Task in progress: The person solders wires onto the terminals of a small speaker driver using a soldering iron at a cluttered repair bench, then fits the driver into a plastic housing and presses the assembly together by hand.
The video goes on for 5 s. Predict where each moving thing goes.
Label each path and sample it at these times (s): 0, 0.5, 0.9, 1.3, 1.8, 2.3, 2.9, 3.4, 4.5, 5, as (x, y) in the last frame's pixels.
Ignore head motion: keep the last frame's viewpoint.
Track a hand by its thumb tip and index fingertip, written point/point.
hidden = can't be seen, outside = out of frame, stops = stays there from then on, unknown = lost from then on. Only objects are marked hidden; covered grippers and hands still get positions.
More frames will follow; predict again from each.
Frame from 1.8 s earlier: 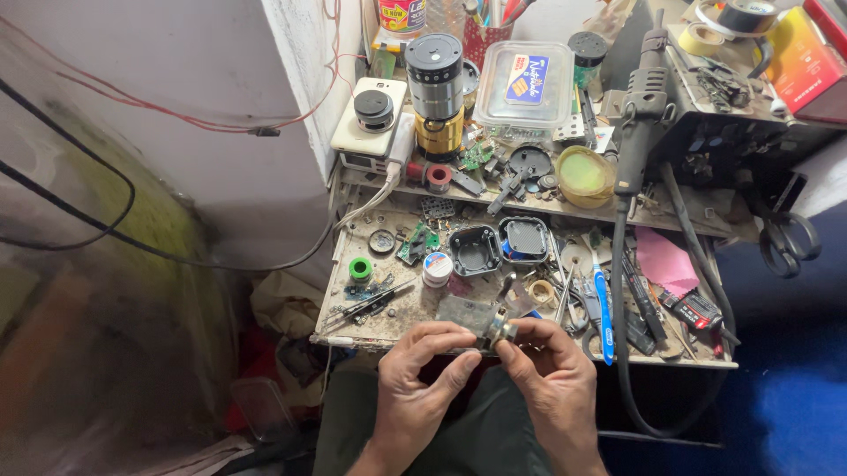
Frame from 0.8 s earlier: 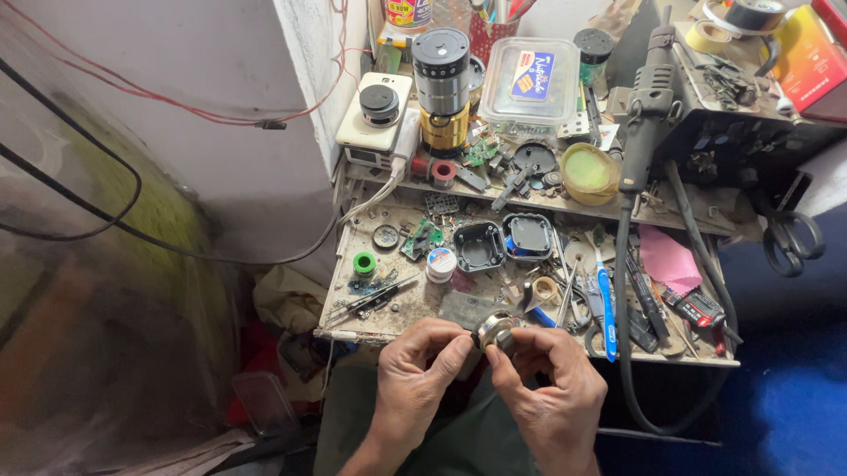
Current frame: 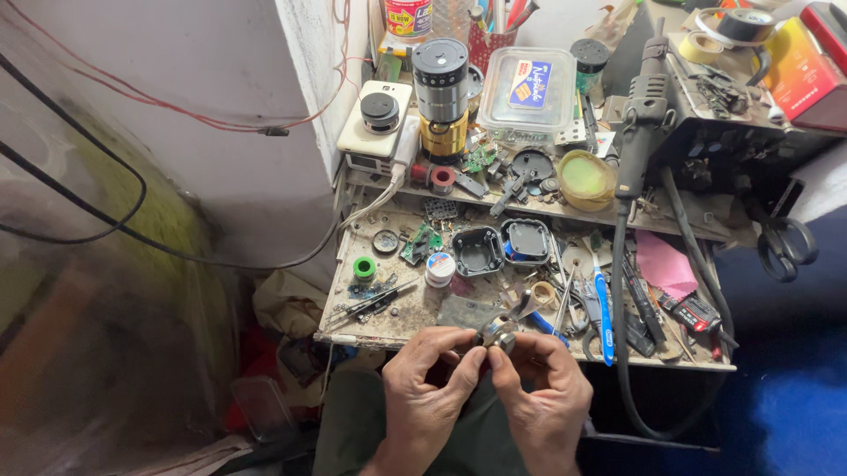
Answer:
small round metal speaker driver: (496, 336) (497, 330) (497, 321) (495, 322) (498, 322) (500, 325) (522, 322) (577, 315) (579, 321) (540, 309)
empty black plastic speaker housing: (476, 251) (476, 251) (476, 251) (476, 251) (476, 251) (476, 251) (476, 251) (477, 255) (480, 337) (443, 333)
left hand: (479, 353)/(471, 334) (474, 344)/(475, 326) (474, 331)/(476, 311) (473, 332)/(473, 312) (471, 339)/(473, 322) (475, 337)/(473, 327) (465, 311)/(463, 290) (479, 284)/(468, 210) (487, 376)/(431, 295) (457, 371)/(395, 294)
right hand: (495, 353)/(511, 341) (487, 350)/(499, 335) (481, 340)/(495, 333) (482, 341)/(494, 334) (487, 344)/(505, 335) (488, 348)/(506, 335) (520, 340)/(541, 326) (571, 334)/(598, 319) (574, 340)/(597, 324) (545, 328)/(558, 309)

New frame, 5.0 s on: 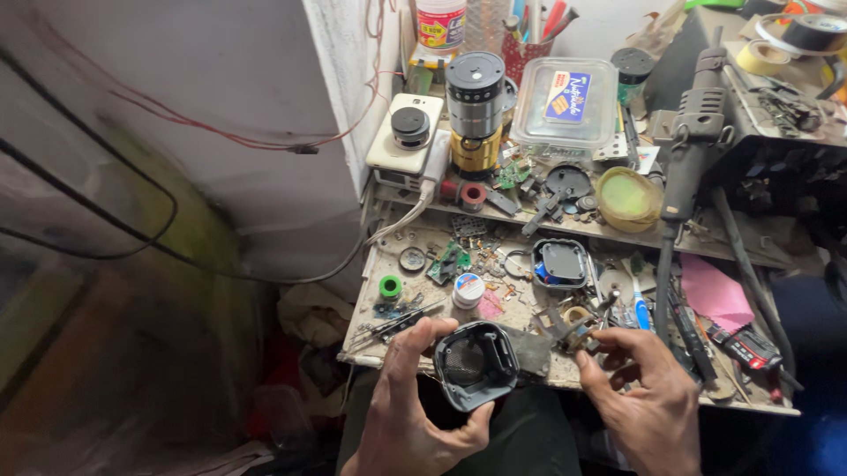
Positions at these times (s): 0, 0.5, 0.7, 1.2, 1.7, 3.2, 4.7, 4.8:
small round metal speaker driver: (577, 336) (587, 358) (591, 354) (614, 361) (601, 374) (518, 332) (521, 325) (521, 325)
empty black plastic speaker housing: (475, 365) (486, 378) (489, 374) (514, 410) (495, 370) (461, 380) (473, 386) (474, 388)
left hand: (487, 403)/(425, 322) (495, 420)/(442, 344) (496, 418)/(445, 351) (487, 452)/(437, 343) (500, 418)/(446, 319) (463, 421)/(416, 333) (481, 419)/(436, 353) (482, 420)/(437, 355)
right hand: (582, 357)/(597, 337) (598, 386)/(611, 355) (598, 378)/(610, 346) (623, 385)/(640, 356) (620, 406)/(625, 368) (519, 334)/(520, 311) (563, 386)/(571, 373) (551, 392)/(558, 378)

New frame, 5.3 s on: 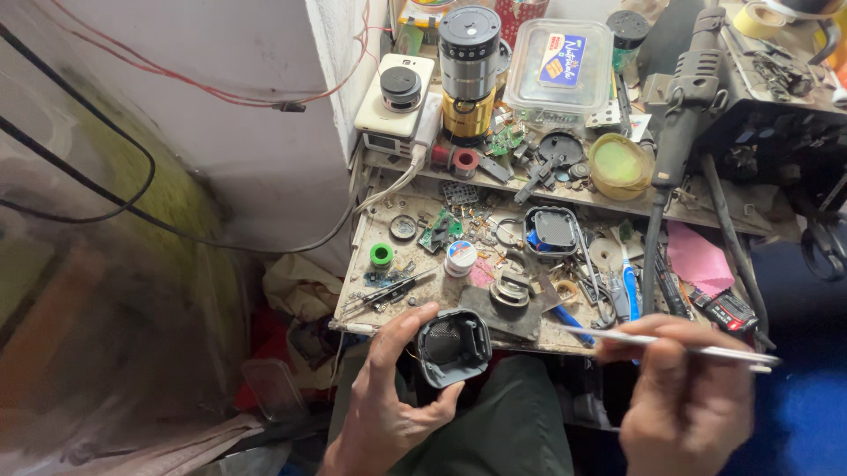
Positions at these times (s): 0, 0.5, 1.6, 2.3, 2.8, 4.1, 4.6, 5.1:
small round metal speaker driver: (511, 291) (511, 291) (511, 288) (484, 335) (467, 360) (462, 363) (460, 360) (466, 356)
empty black plastic speaker housing: (453, 348) (442, 346) (436, 346) (466, 355) (464, 362) stops
long metal tweezers: (668, 345) (588, 281) hidden (571, 285) stops
left hand: (458, 380)/(413, 316) (447, 381)/(402, 318) (443, 382)/(399, 312) (473, 394)/(433, 316) (483, 402)/(428, 327) (482, 398)/(429, 338) (477, 399)/(428, 335) (479, 403)/(427, 331)
right hand: (658, 348)/(657, 339) (592, 274)/(609, 262) (520, 289)/(516, 270) (509, 356)/(509, 336) (489, 380)/(488, 364) (485, 380)/(483, 362) (477, 386)/(473, 353) (481, 378)/(481, 354)

